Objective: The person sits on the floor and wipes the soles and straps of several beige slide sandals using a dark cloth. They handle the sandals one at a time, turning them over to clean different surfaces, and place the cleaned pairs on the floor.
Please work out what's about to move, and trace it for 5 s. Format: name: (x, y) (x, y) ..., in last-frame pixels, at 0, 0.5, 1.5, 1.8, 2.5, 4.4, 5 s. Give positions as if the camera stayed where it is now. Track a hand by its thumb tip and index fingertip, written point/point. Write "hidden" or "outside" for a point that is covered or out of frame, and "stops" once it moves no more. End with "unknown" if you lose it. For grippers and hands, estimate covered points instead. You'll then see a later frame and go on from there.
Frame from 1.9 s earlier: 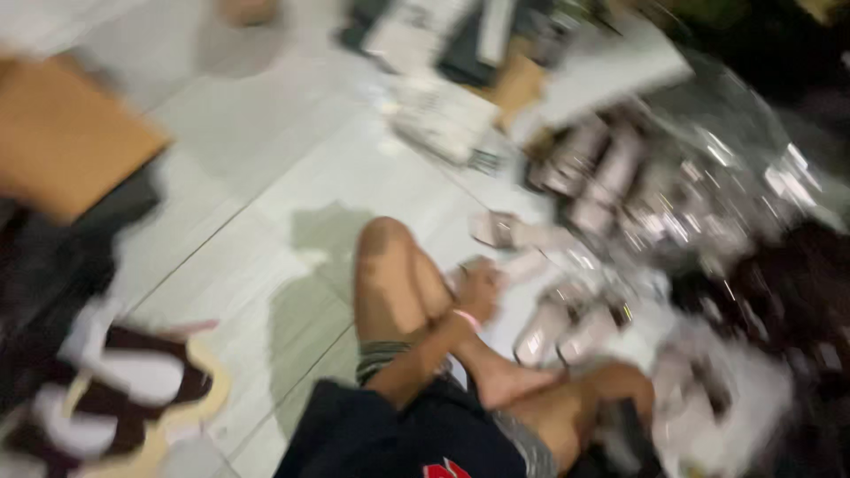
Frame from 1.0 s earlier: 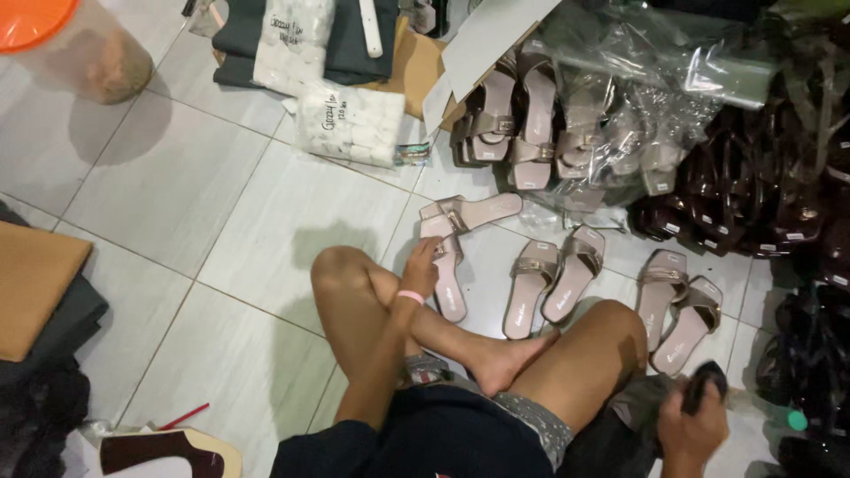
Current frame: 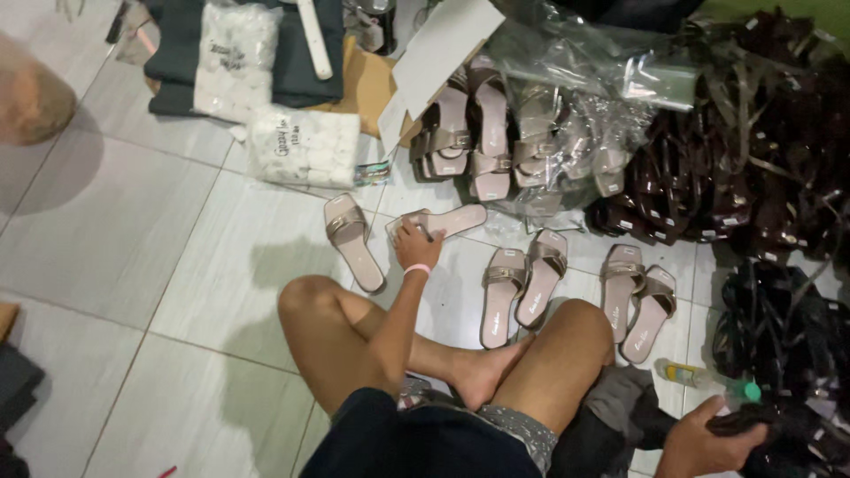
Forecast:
beige slide sandal: (438, 224) (410, 277) (409, 263) stops
beige slide sandal: (489, 133) (489, 133) (489, 133) (497, 132) (499, 124) (457, 300) (456, 300)
dark cloth: (637, 418) (643, 411) (571, 336) (570, 332) (574, 333) (663, 403) (635, 414)
left hand: (438, 237)/(403, 219) (410, 266)/(414, 235) (495, 170)/(473, 159) (506, 146)/(478, 146) (506, 126)/(488, 121) (477, 323)/(456, 299) (460, 314)/(454, 297)
right hand: (710, 405)/(744, 416) (711, 388)/(742, 404) (499, 287)/(519, 269) (500, 282)/(517, 266) (503, 280)/(516, 268) (752, 398)/(789, 420) (734, 381)/(784, 412)

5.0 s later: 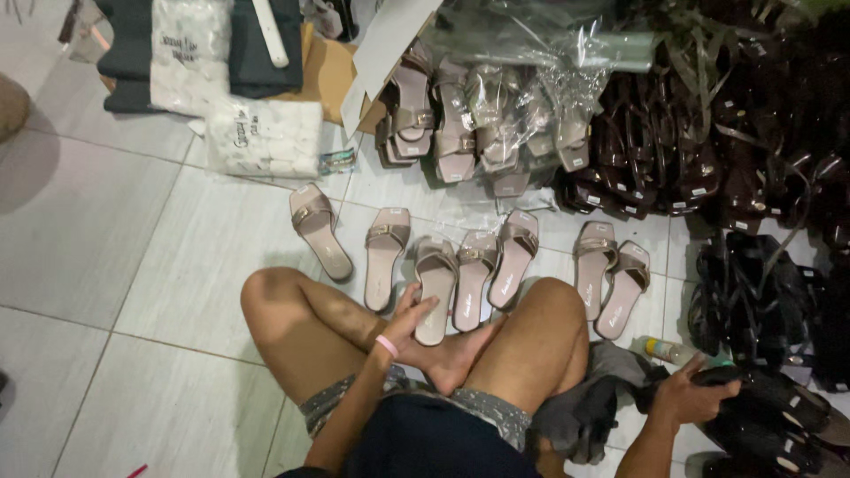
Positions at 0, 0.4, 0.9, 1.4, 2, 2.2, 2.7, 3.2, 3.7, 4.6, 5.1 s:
beige slide sandal: (433, 288) (435, 276) (442, 274) (448, 280) (476, 296) (471, 293) (475, 298) (477, 305) (473, 301) (457, 297) (471, 304)
dark cloth: (611, 392) (620, 386) (622, 384) (614, 386) (545, 371) (533, 333) (509, 376) (519, 355) (530, 371) (518, 368) (496, 336)
small plastic bottle with green cap: (683, 356) (737, 368) (742, 376) (679, 353) stops
left hand: (435, 301)/(430, 285) (399, 288)/(434, 272) (386, 299)/(437, 271) (390, 306)/(440, 276) (399, 310)/(461, 286) (394, 320)/(462, 287) (393, 322)/(460, 294) (397, 326)/(467, 304) (390, 342)/(458, 309) (385, 339)/(445, 299) (394, 340)/(452, 309)
right hand: (703, 354)/(750, 380) (779, 408)/(761, 404) (781, 406)/(766, 396) (703, 358)/(730, 364) (517, 388)/(518, 369) (514, 354)/(501, 339) (511, 386)/(499, 375) (516, 380)/(499, 367) (513, 406)/(513, 385) (475, 394)/(468, 373) (485, 378)/(475, 357)

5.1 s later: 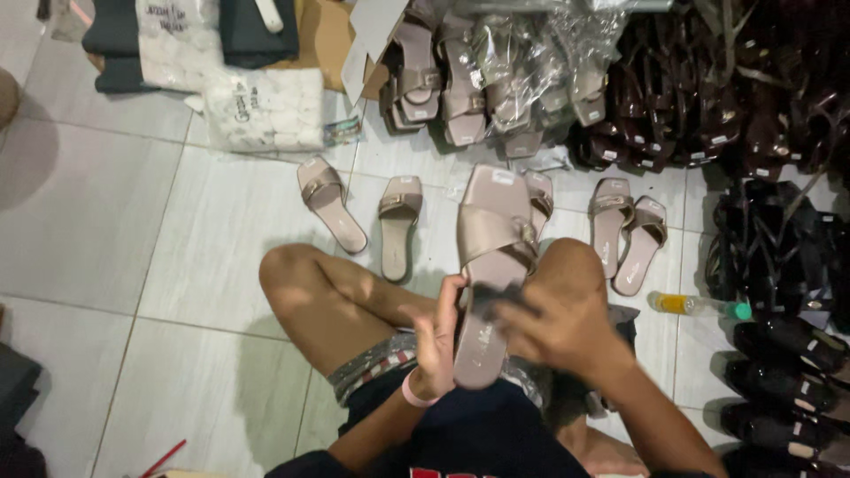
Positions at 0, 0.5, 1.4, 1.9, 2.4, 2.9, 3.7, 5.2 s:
beige slide sandal: (491, 274) (498, 271) (507, 274) (512, 288) (507, 266) (544, 251) (557, 288) (457, 250)
dark cloth: (518, 305) (543, 340) (574, 322) (579, 327) (635, 336) (649, 356) (650, 357) (640, 364)
small plastic bottle with green cap: (700, 307) (700, 307) (700, 307) (700, 307) (700, 307) (700, 307) (727, 320) (705, 333)
left hand: (412, 313)/(470, 279) (407, 298)/(472, 274) (492, 343)/(488, 281) (499, 360)/(516, 290) (481, 296)/(503, 257) (473, 274)/(528, 245) (545, 310)/(532, 257) (457, 253)/(437, 230)
right hand: (507, 348)/(497, 328) (528, 374)/(517, 356) (522, 324)/(534, 300) (528, 352)/(539, 315) (705, 312)/(752, 323) (721, 333)/(756, 340) (749, 318)/(791, 335) (730, 334)/(773, 349)

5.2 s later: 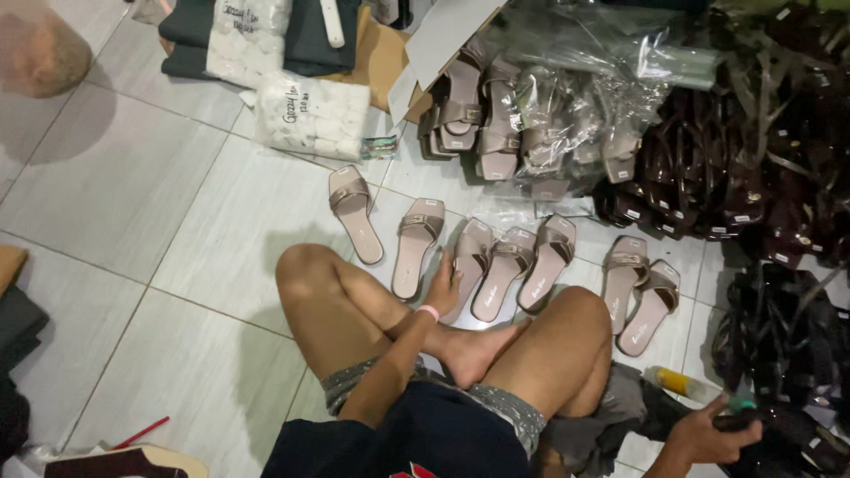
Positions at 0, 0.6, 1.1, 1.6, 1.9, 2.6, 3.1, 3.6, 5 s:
beige slide sandal: (416, 247) (428, 243) (439, 241) stops
beige slide sandal: (462, 93) (462, 93) (462, 93) (464, 76) (483, 45) (543, 2) (514, 239) (503, 310) (500, 342)
dark cloth: (631, 412) (632, 409) (640, 390) (631, 371) (625, 360) (613, 335) (616, 333) (598, 356) (575, 341)
left hand: (464, 272)/(448, 246) (431, 275)/(409, 242) (435, 218)/(419, 206) (478, 99)/(454, 88) (493, 77)/(461, 59) (537, 63)/(509, 33) (501, 259)/(497, 216) (484, 326)/(480, 265) (477, 350)/(483, 290)
right hand: (725, 395)/(767, 416) (725, 406)/(750, 412) (643, 371)/(640, 376) (590, 297)/(599, 296) (596, 294)/(604, 291) (599, 315)/(607, 312) (604, 317)/(605, 320) (563, 341)/(583, 324) (542, 372)/(550, 332)

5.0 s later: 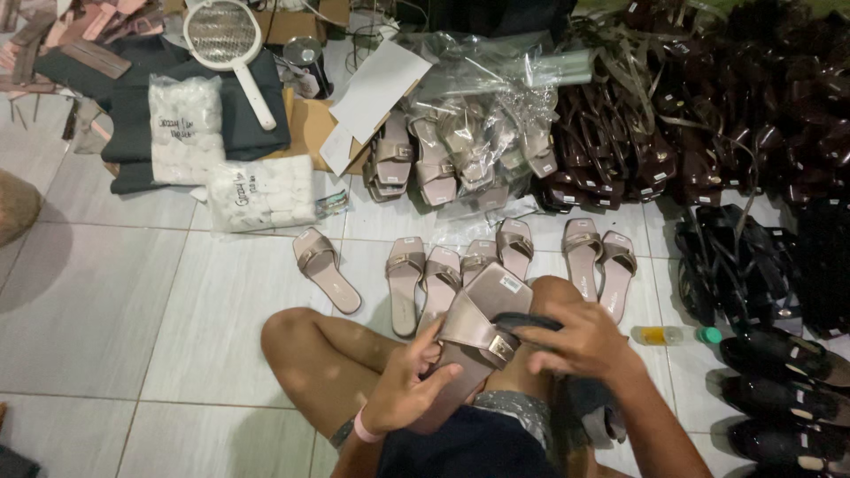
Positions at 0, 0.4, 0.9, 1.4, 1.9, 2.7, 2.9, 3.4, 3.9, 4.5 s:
beige slide sandal: (471, 345) (472, 344) (480, 317) (478, 318) (481, 323) (473, 314) (459, 317) (458, 313) (449, 305) (434, 305)
dark cloth: (545, 329) (532, 325) (545, 314) (557, 301) (551, 325) (502, 334) (519, 352) (521, 269) (515, 285) (480, 328)
left hand: (458, 364)/(448, 306) (457, 370)/(447, 311) (449, 357)/(457, 308) (441, 353)/(456, 309) (445, 355)/(459, 314) (462, 355)/(430, 293) (448, 341)/(439, 300) (444, 325)/(450, 314) (434, 305)/(443, 289) (407, 302)/(423, 276)
right hand: (525, 367)/(521, 328) (518, 366)/(516, 324) (530, 326)/(530, 310) (531, 294)/(542, 282) (514, 326)/(532, 321) (477, 353)/(491, 332) (490, 371)/(500, 354) (506, 276)/(511, 256) (503, 287)/(505, 274) (449, 351)/(451, 327)

